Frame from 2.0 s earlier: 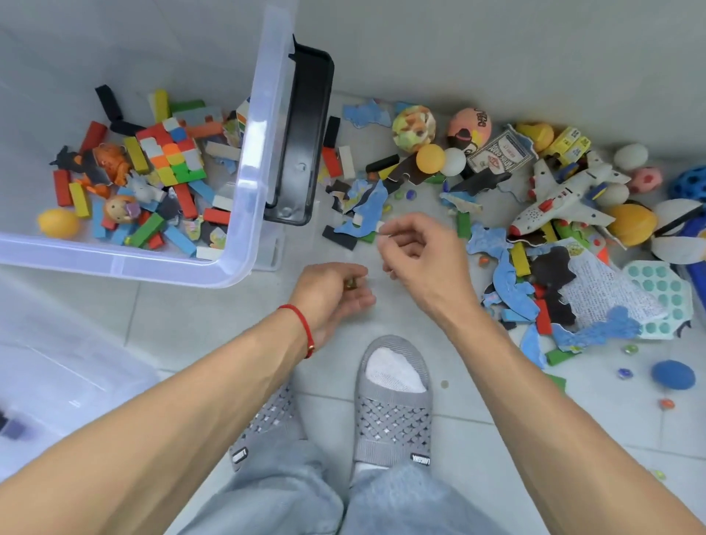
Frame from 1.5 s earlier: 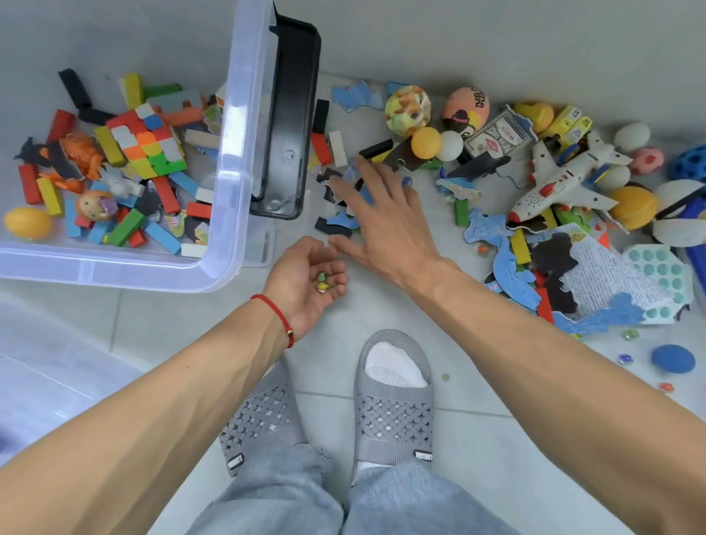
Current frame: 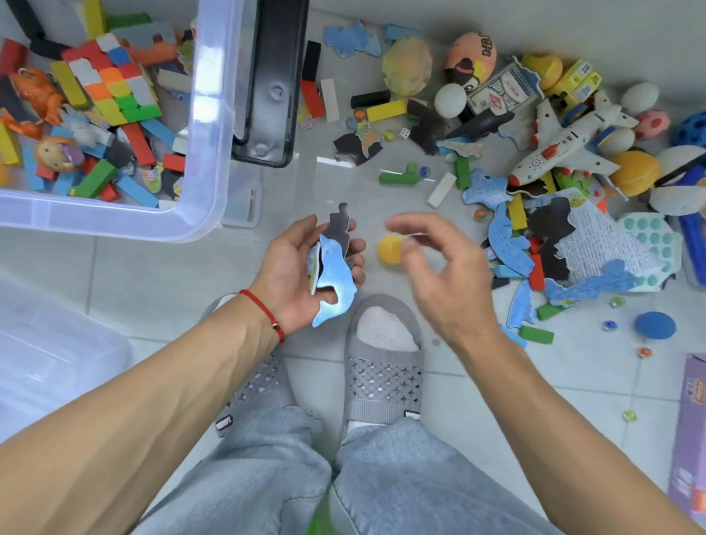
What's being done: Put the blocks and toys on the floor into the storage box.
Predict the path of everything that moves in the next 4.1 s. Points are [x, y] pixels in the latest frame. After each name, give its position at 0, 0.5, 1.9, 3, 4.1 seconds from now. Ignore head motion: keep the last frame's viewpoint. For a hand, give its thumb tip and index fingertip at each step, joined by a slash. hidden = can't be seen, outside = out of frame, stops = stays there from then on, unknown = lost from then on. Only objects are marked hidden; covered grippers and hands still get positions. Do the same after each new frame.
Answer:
blue dolphin and dark puzzle pieces: [333, 270] [317, 257] outside [147, 91] [147, 91]
small orange ball: [390, 249] [392, 235] outside hidden hidden
green block: [398, 176] [398, 176] outside [173, 25] [173, 25]
multicoloured dimpled ball: [407, 66] [407, 66] hidden [404, 71] outside
pink cartoon ball: [470, 57] [470, 57] hidden [486, 38] outside
left hand: [320, 220]/[355, 230] [311, 202]/[336, 217] outside [378, 184]/[390, 130] unknown
right hand: [404, 240]/[390, 220] [380, 238]/[379, 225] outside [431, 90]/[400, 49] unknown

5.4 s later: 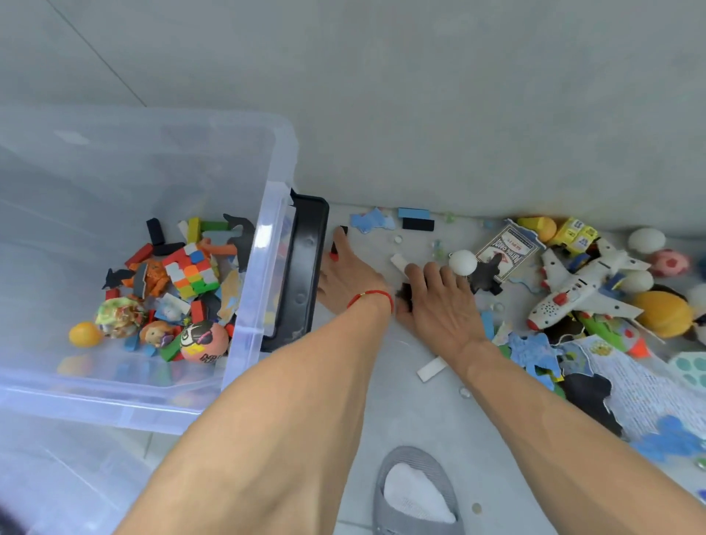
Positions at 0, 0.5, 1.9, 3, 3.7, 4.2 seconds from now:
clear plastic storage box: [149, 265] [149, 265] [149, 265] [149, 265] [108, 262] [177, 226]
black block: [340, 235] [354, 265] [362, 274] stops
bunch of puzzle pieces with yellow block: [406, 295] [414, 296] [429, 321] [112, 325] hidden hidden
left hand: [363, 270]/[336, 225] [336, 268]/[338, 253] [346, 284]/[344, 279] outside [133, 530]/[179, 511] [104, 517]/[112, 468]
right hand: [408, 296]/[424, 283] [420, 296]/[434, 289] [404, 274]/[387, 282] [49, 192]/[117, 236] unknown

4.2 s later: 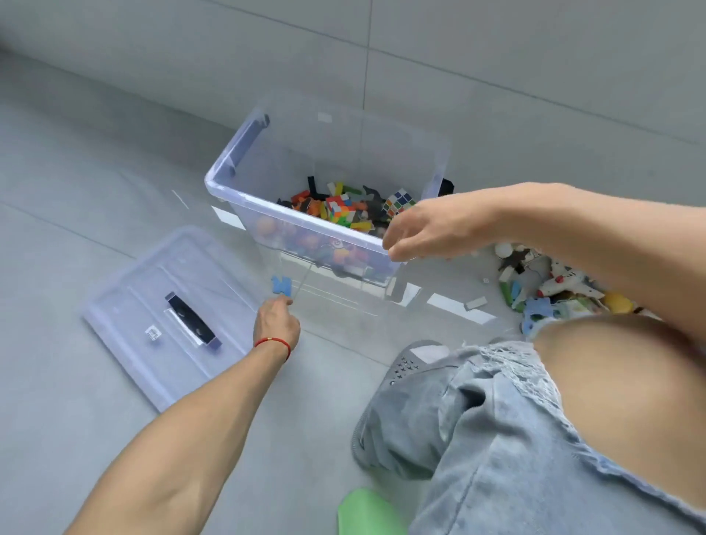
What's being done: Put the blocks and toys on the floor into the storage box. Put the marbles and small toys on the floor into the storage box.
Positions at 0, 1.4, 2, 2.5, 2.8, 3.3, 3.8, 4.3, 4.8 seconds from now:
small blue puzzle piece: [281, 287] [347, 199] hidden hidden hidden hidden hidden hidden hidden
black block: [518, 353] [518, 353] [518, 353] [518, 353] [525, 356] [517, 369] [538, 343] [525, 339] [522, 330]
bunch of blue and green blocks: hidden hidden hidden [550, 395] [539, 393] [584, 410] [578, 391] [586, 391] [595, 390]
long blue puzzle piece: hidden hidden hidden [597, 361] [597, 361] [597, 361] [597, 361] [599, 361] [607, 374]
red block: hidden hidden hidden [563, 358] [563, 358] [563, 358] [563, 358] [559, 350] [580, 374]
left hand: [285, 319]/[286, 299] [363, 206]/[343, 186] [558, 326]/[556, 321] [508, 379]/[513, 361] [521, 367]/[522, 347] [512, 369]/[509, 362] [539, 361]/[533, 349] [527, 359]/[525, 344] [525, 335]/[534, 332]
right hand: [391, 251]/[385, 253] [449, 203]/[429, 200] [556, 397]/[543, 391] [547, 406]/[572, 394] [527, 405]/[548, 402] [572, 405]/[576, 400] [576, 395]/[588, 390] [567, 350]/[595, 375] [580, 375]/[580, 382]

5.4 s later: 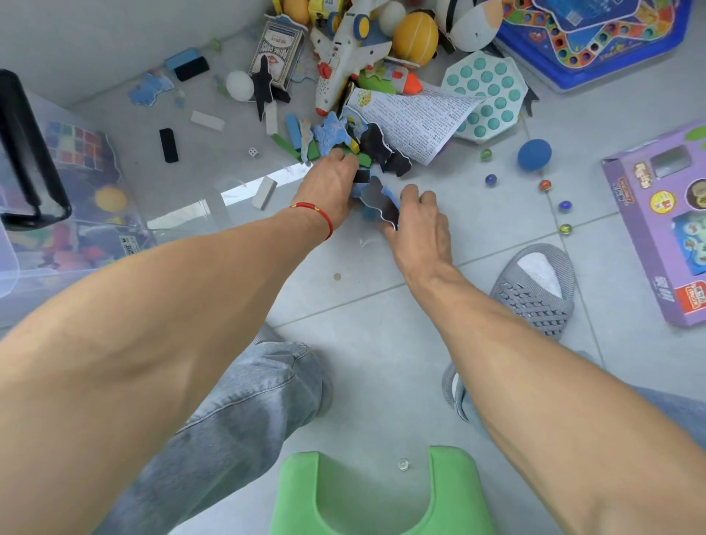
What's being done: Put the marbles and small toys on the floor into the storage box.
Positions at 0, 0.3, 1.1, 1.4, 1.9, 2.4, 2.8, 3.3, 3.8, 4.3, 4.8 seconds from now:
long blue puzzle piece: [379, 201] [388, 197] outside hidden hidden hidden hidden hidden hidden hidden hidden
curved blue puzzle piece: [360, 182] [355, 179] outside hidden hidden hidden hidden hidden hidden hidden hidden
red block: [408, 229] [403, 247] stops
dark blue marble: [565, 206] [565, 206] [565, 206] [565, 206] [565, 206] [565, 206] [598, 280] [577, 246] [558, 215] [545, 181] [584, 180]
yellow-green marble: [565, 229] [565, 229] [565, 229] [565, 229] [565, 229] [565, 229] [565, 229] hidden hidden hidden [572, 187]
orange marble: [545, 185] [545, 185] [545, 185] [545, 185] [545, 185] [545, 185] [545, 185] [545, 185] [545, 185] [560, 181] [577, 176]
blue marble: [491, 180] [491, 180] [491, 180] [491, 180] [491, 180] [491, 180] [491, 180] [491, 180] [491, 180] [491, 180] [480, 191]
left hand: [350, 194]/[347, 173] [336, 183]/[331, 173] outside outside [123, 227]/[152, 210] [369, 325]/[373, 314] [319, 288]/[324, 287] [216, 278]/[227, 272] [264, 266]/[275, 262] [461, 202]/[481, 201] [483, 177]/[487, 146]
right hand: [387, 223]/[406, 203] [398, 228]/[412, 211] outside outside [299, 115]/[323, 121] [606, 306]/[610, 286] [591, 291]/[592, 281] [487, 211]/[485, 204] [553, 219]/[559, 211] [547, 183]/[544, 174] [589, 153]/[581, 160]

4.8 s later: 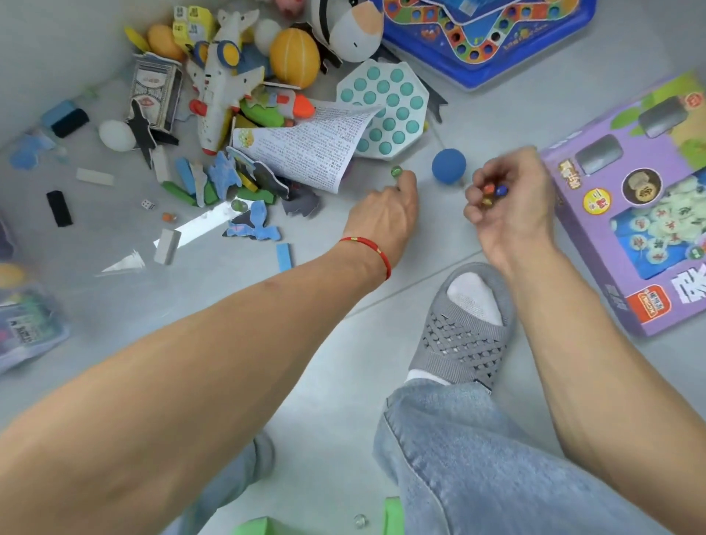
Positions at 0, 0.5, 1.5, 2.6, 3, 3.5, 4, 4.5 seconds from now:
red block: [328, 281] [328, 281] [328, 281] [328, 281] [328, 281] [328, 281] [328, 281] [322, 298]
small blue ball: [448, 165] [418, 197] [329, 286] [135, 257] outside outside hidden hidden
dark blue marble: [502, 190] hidden hidden [259, 224] hidden hidden hidden hidden
yellow-green marble: [488, 201] hidden hidden [256, 254] hidden hidden hidden hidden
orange marble: [489, 189] [422, 219] [482, 245] [274, 204] hidden hidden hidden hidden
blue marble: [394, 214] [380, 230] [333, 266] [72, 225] hidden hidden hidden hidden
green marble: [396, 172] [396, 172] [396, 172] [242, 190] hidden hidden hidden hidden
left hand: [398, 196]/[397, 162] [382, 209]/[403, 222] [334, 242]/[340, 260] [97, 185]/[91, 210] unknown
right hand: [499, 161]/[489, 170] [398, 193]/[415, 187] [449, 234]/[484, 223] [229, 166]/[216, 198] outside outside [193, 236]/[224, 230] [329, 298]/[316, 286]

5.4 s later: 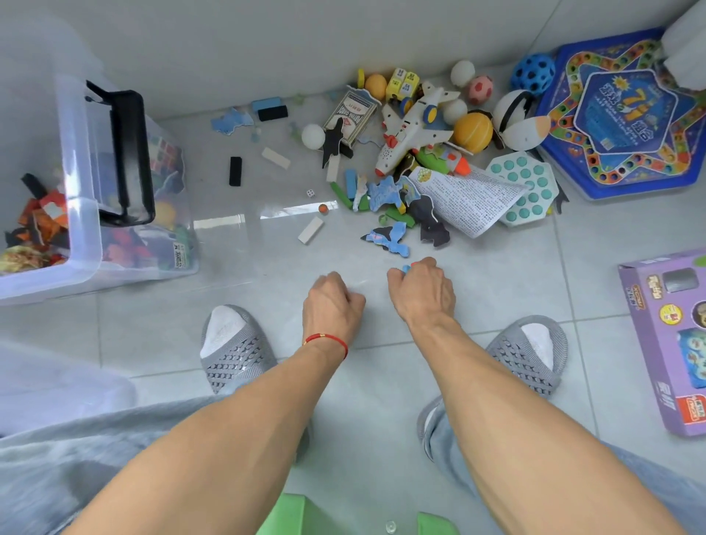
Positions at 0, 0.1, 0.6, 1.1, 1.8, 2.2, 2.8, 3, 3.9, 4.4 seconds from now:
red block: [409, 265] [408, 260] [389, 230] [393, 253] [400, 295] [53, 79] hidden hidden hidden hidden
light blue block: [405, 268] [401, 267] hidden hidden [394, 301] hidden hidden hidden hidden hidden
white block: [311, 229] [311, 229] [313, 222] hidden hidden outside hidden hidden hidden hidden
blue and black puzzle pieces: [387, 238] [387, 238] [375, 236] [377, 267] [370, 319] [4, 141] hidden hidden hidden hidden
printed paper sheet: [469, 201] [469, 201] [469, 201] [469, 201] [469, 201] [469, 201] [469, 201] [469, 201] [488, 199] [431, 178]
left hand: [345, 295]/[339, 299] [334, 270]/[330, 272] [309, 226]/[306, 214] [305, 265]/[300, 258] [312, 289]/[305, 289] outside outside [173, 86]/[164, 94] [395, 222]/[395, 187] [406, 183]/[404, 170]
right hand: [404, 270]/[421, 272] [397, 269]/[414, 266] [392, 233]/[397, 224] [386, 270]/[393, 254] [362, 301]/[370, 297] outside [369, 97]/[391, 117] [496, 189]/[512, 185] [435, 223]/[413, 202] [445, 202]/[427, 185]

